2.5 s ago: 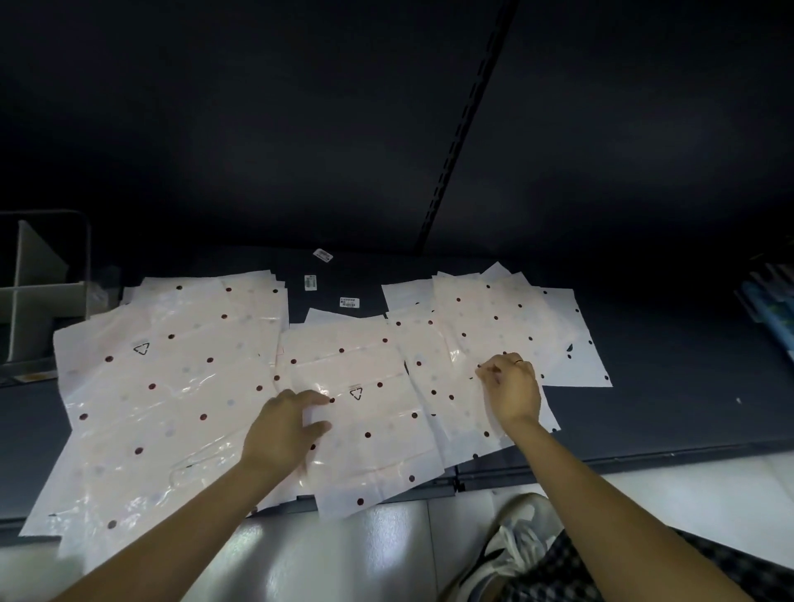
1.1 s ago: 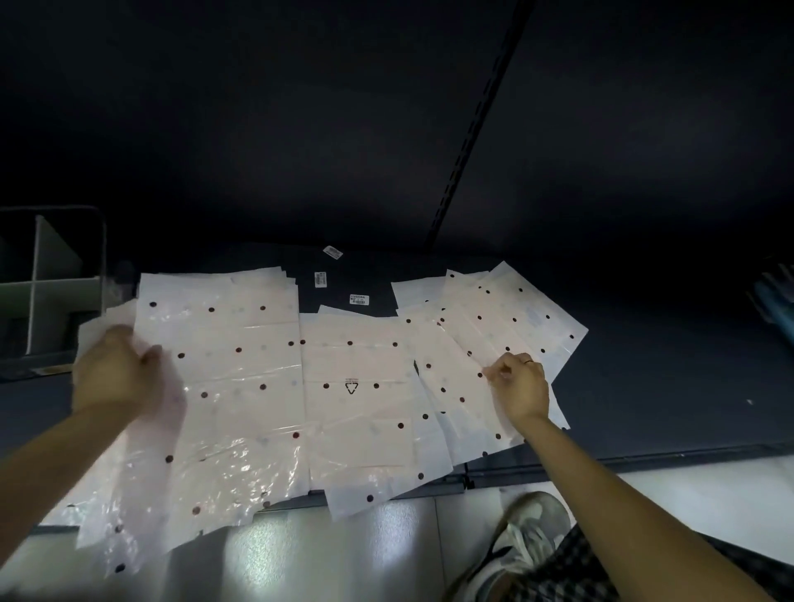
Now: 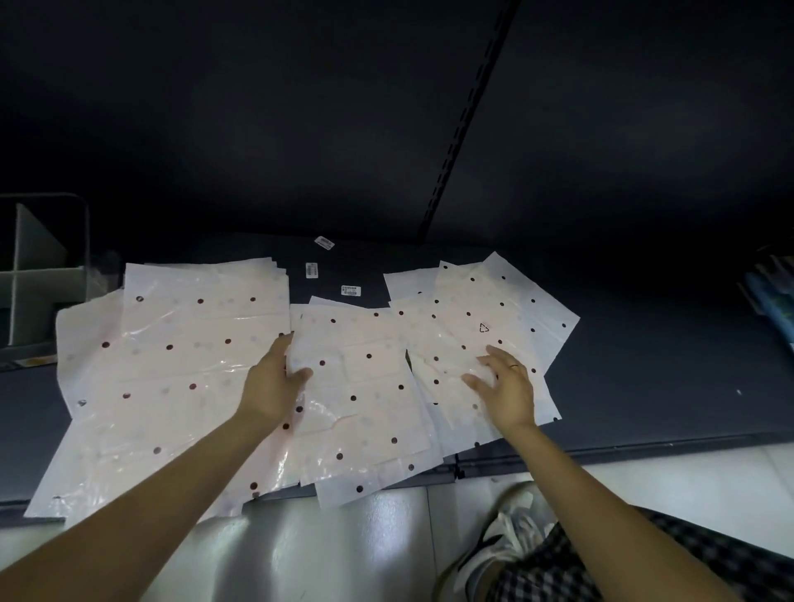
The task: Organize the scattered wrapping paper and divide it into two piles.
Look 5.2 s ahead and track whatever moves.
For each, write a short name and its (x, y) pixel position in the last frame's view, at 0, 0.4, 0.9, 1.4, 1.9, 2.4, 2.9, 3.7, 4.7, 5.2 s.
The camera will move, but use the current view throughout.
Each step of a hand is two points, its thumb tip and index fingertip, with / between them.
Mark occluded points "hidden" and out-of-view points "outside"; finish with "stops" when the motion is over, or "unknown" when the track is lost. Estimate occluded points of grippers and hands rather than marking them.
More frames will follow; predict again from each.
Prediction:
large pink polka-dot bag: (478, 348) (459, 347) (326, 421) (209, 414) (189, 411) stops
small pink polka-dot bag: hidden hidden (473, 360) (474, 360) (383, 329) (355, 393) (365, 395) hidden hidden hidden
small pink polka-dot bag: hidden hidden hidden hidden (492, 366) (478, 366) (457, 321) (358, 386) hidden hidden
small pink polka-dot bag: hidden hidden hidden hidden hidden hidden (499, 340) (482, 343) (365, 401) (357, 390)
large pink polka-dot bag: hidden hidden hidden hidden hidden (412, 301) (412, 301) (412, 301) (479, 354) (479, 373)
left hand: (306, 366)/(296, 335) (349, 354)/(333, 320) (280, 390)/(277, 352) (120, 387)/(147, 372) (282, 386)/(287, 366) (306, 400)/(277, 352) (340, 370)/(317, 335) (328, 397)/(321, 363) (328, 395)/(289, 341) (353, 402)/(329, 342)
right hand: (466, 374)/(476, 359) (462, 329)/(457, 354) (339, 414)/(332, 413) (458, 373)/(461, 376) (403, 354)/(397, 356) (451, 385)/(471, 361) (479, 338)/(476, 362) (465, 373)/(470, 360) (434, 370)/(451, 347) (462, 324)/(464, 342)

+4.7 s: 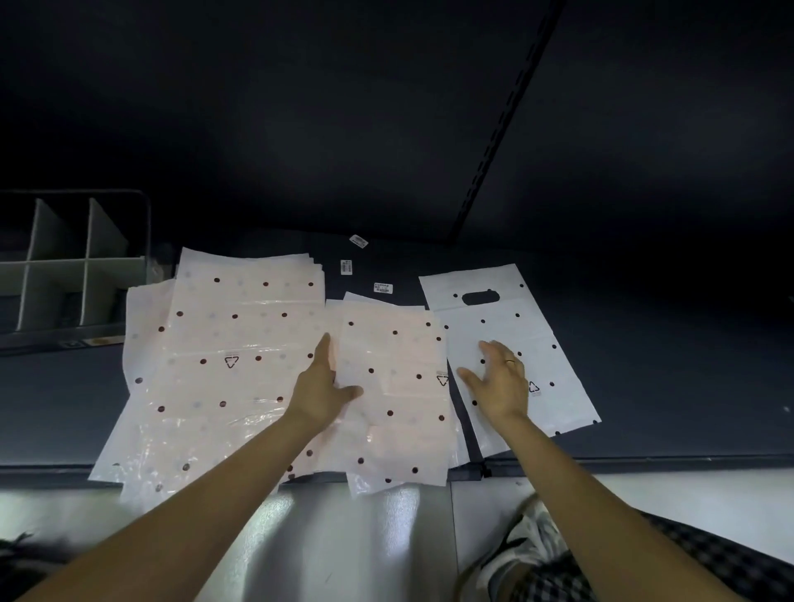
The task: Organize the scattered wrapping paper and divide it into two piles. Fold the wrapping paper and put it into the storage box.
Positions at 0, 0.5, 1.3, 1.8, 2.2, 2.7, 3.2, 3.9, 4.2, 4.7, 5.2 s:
clear divided storage box: (65, 268) (65, 268) (65, 268) (49, 276) outside outside stops
large pink polka-dot bag: (509, 354) (509, 372) (229, 444) (249, 393) (252, 398) (257, 396) (250, 400) (236, 399) (260, 398) (242, 388) (245, 393)
left hand: (360, 387)/(323, 333) (385, 393)/(363, 335) (183, 351)/(191, 328) (57, 344)/(68, 321) (2, 347)/(10, 343) (146, 439)/(160, 397) (158, 534)/(197, 452) (67, 357)/(83, 340) (188, 454)/(196, 407) (191, 503)/(216, 428) (120, 493)/(161, 419)
right hand: (462, 369)/(479, 347) (493, 324)/(494, 341) (301, 332)/(317, 316) (308, 289)/(331, 275) (332, 389)/(342, 358) (291, 410)/(308, 358) (286, 505)/(250, 454) (253, 347)/(263, 353) (289, 339)/(292, 347) (231, 394)/(234, 375) (268, 474)/(293, 445)

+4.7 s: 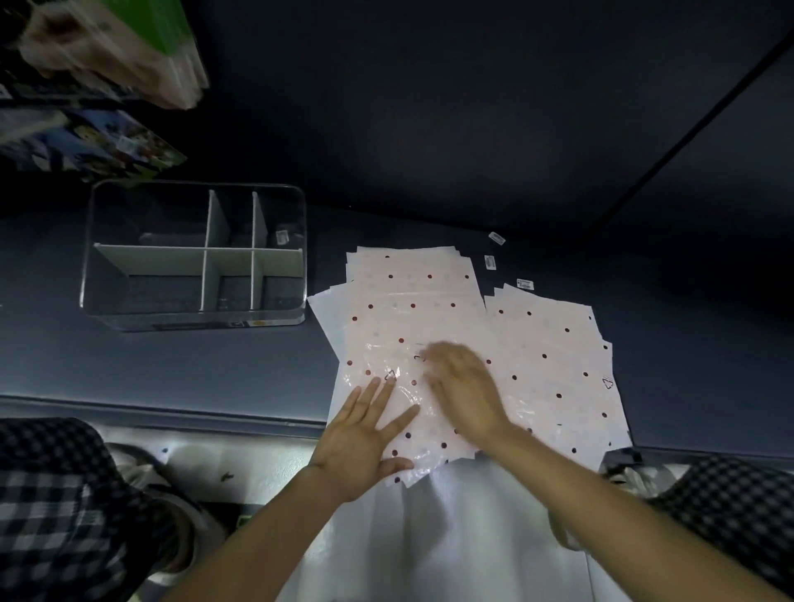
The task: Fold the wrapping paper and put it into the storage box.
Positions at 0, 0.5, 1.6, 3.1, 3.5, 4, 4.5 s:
large pink polka-dot bag: (416, 366) (420, 371) (411, 373) (420, 410) (398, 411) (422, 385) (421, 426)
left hand: (416, 459)/(419, 399) (371, 446)/(371, 388) (356, 375)/(342, 337) (401, 411)/(418, 411) (394, 402)/(411, 401) (376, 397)/(385, 392) (385, 377)/(399, 397)
right hand: (432, 371)/(425, 355) (467, 442)/(474, 419) (444, 352)/(442, 351) (430, 385)/(442, 366) (417, 405)/(408, 421) (440, 397)/(436, 392) (449, 402)/(445, 416)

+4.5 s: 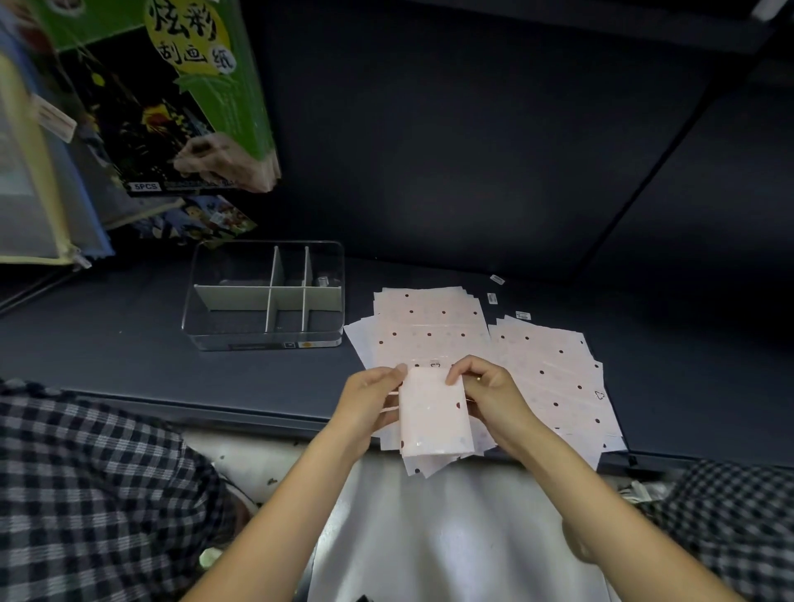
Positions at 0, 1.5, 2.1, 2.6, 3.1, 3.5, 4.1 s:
large pink polka-dot bag: (431, 338) (431, 338) (431, 338) (431, 338) (431, 338) (432, 387) (431, 383)
large pink polka-dot bag: (434, 410) (334, 290) (221, 294) (209, 297) (222, 293) stops
left hand: (406, 364)/(416, 379) (281, 338)/(271, 343) (275, 339)/(277, 354) (275, 340)/(275, 353) (331, 356)/(325, 353) (407, 455)/(409, 405) (390, 416)/(400, 419)
right hand: (454, 385)/(449, 387) (351, 285)/(355, 289) (214, 283)/(223, 284) (209, 312)/(206, 298) (408, 366)/(405, 347) (455, 443)/(449, 412) (457, 435)/(453, 416)

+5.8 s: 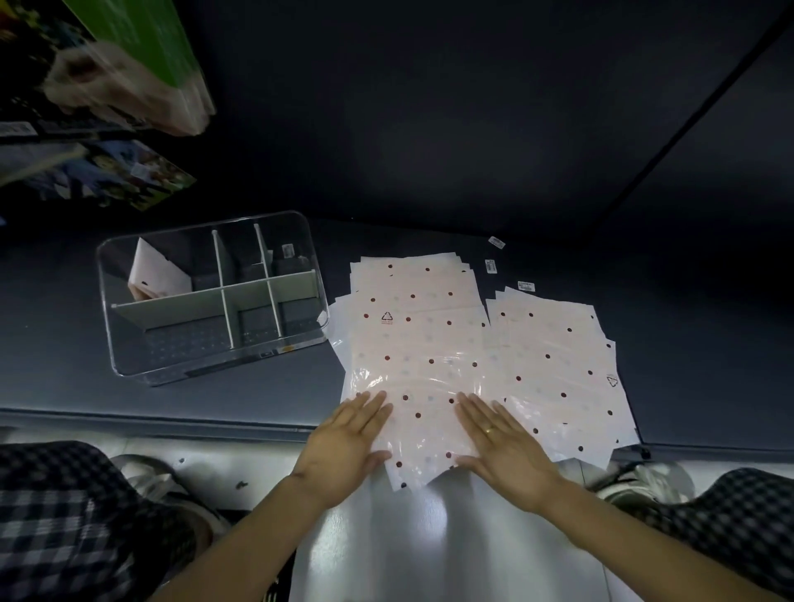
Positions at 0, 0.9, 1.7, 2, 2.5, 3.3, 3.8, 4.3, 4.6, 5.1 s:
large pink polka-dot bag: (419, 354) (417, 381) (422, 381) (426, 382) (426, 379) (420, 358) (425, 371) (426, 374) (433, 361) (432, 398)
left hand: (392, 444)/(390, 394) (368, 412)/(371, 401) (370, 381)/(357, 351) (426, 420)/(418, 366) (418, 426)/(417, 376) (418, 390)/(413, 352) (433, 354)/(440, 359) (403, 370)/(410, 373) (394, 363)/(404, 358) (391, 324)/(416, 345)
right hand: (459, 452)/(465, 415) (463, 412)/(462, 417) (475, 373)/(495, 387) (475, 373)/(495, 387) (391, 388)/(397, 350) (468, 373)/(456, 367) (436, 347)/(426, 340) (444, 369)/(438, 384) (455, 363)/(447, 361) (470, 362)/(472, 373)

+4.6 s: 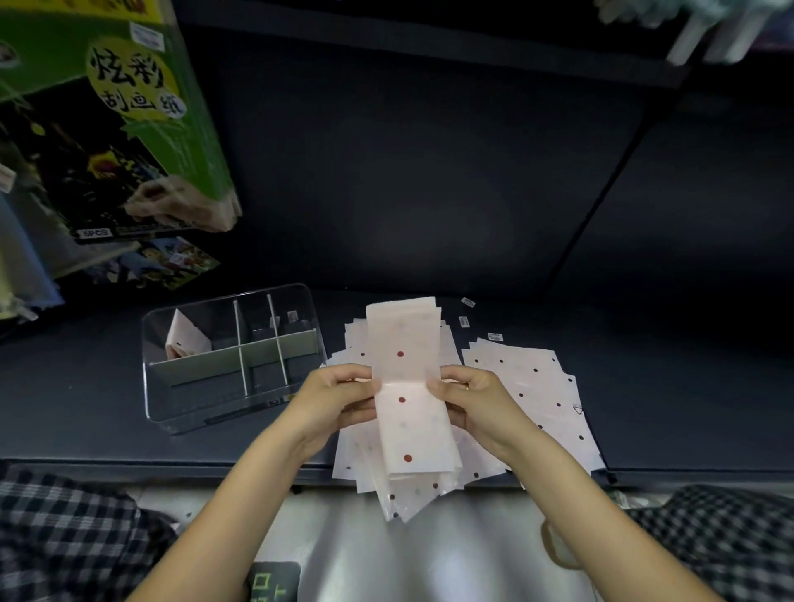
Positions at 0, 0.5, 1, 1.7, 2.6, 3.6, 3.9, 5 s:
large pink polka-dot bag: hidden hidden hidden hidden hidden hidden (408, 419) (433, 412)
large pink polka-dot bag: (411, 389) (411, 417) (397, 436) (350, 376) (179, 321) (178, 337) stops
large pink polka-dot bag: (185, 336) (185, 336) (185, 336) (185, 336) (156, 328) (151, 338) stops
left hand: (379, 387)/(386, 382) (375, 356)/(395, 373) (401, 382)/(406, 391) (329, 369)/(328, 371) (161, 353)/(160, 336) (307, 377)/(310, 362) (394, 505)/(399, 449) (381, 411)/(388, 394)
right hand: (425, 384)/(418, 382) (437, 384)/(435, 387) (404, 394)/(395, 409) (365, 370)/(359, 370) (177, 326)/(188, 331) (361, 385)/(359, 369) (449, 495)/(435, 437) (446, 385)/(465, 375)

